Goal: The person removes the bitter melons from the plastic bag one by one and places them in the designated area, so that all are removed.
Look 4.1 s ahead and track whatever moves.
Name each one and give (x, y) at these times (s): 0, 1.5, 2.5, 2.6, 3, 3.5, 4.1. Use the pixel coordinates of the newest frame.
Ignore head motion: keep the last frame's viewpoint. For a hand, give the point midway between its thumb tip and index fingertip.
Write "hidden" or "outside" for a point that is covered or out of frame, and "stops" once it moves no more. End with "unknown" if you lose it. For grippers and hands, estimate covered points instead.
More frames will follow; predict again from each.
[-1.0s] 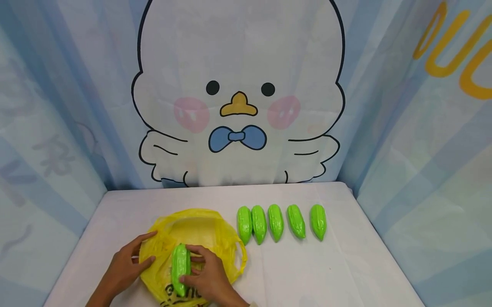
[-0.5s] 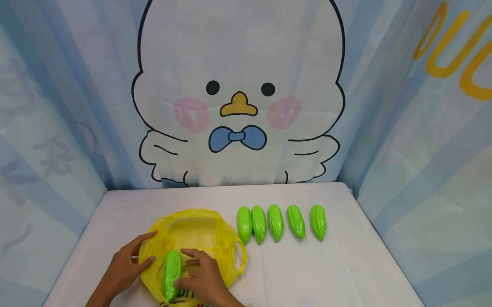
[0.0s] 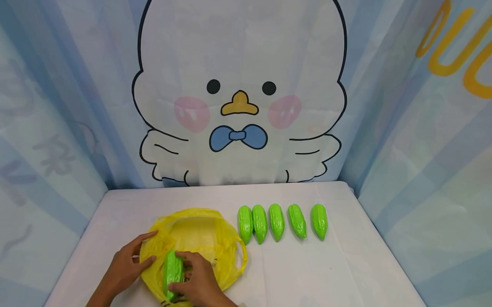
green bitter melon: (174, 275) (182, 268) (198, 247) (200, 246) (207, 241) (218, 234) (231, 227)
right hand: (173, 266) (186, 259) (202, 240) (204, 239) (213, 233) (223, 227) (236, 222)

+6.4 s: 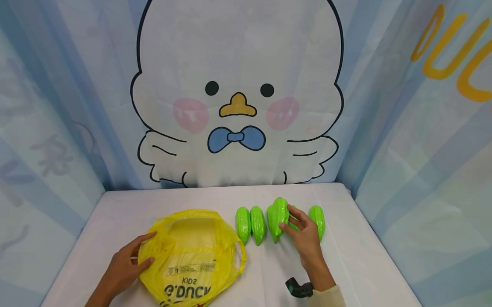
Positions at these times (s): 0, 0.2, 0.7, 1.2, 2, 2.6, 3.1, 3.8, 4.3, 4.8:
green bitter melon: (281, 216) (285, 216) (296, 216) (305, 213) (321, 211) (331, 212) (334, 215) (335, 220) stops
right hand: (285, 213) (290, 213) (300, 213) (310, 210) (325, 208) (334, 209) (337, 214) (339, 218) stops

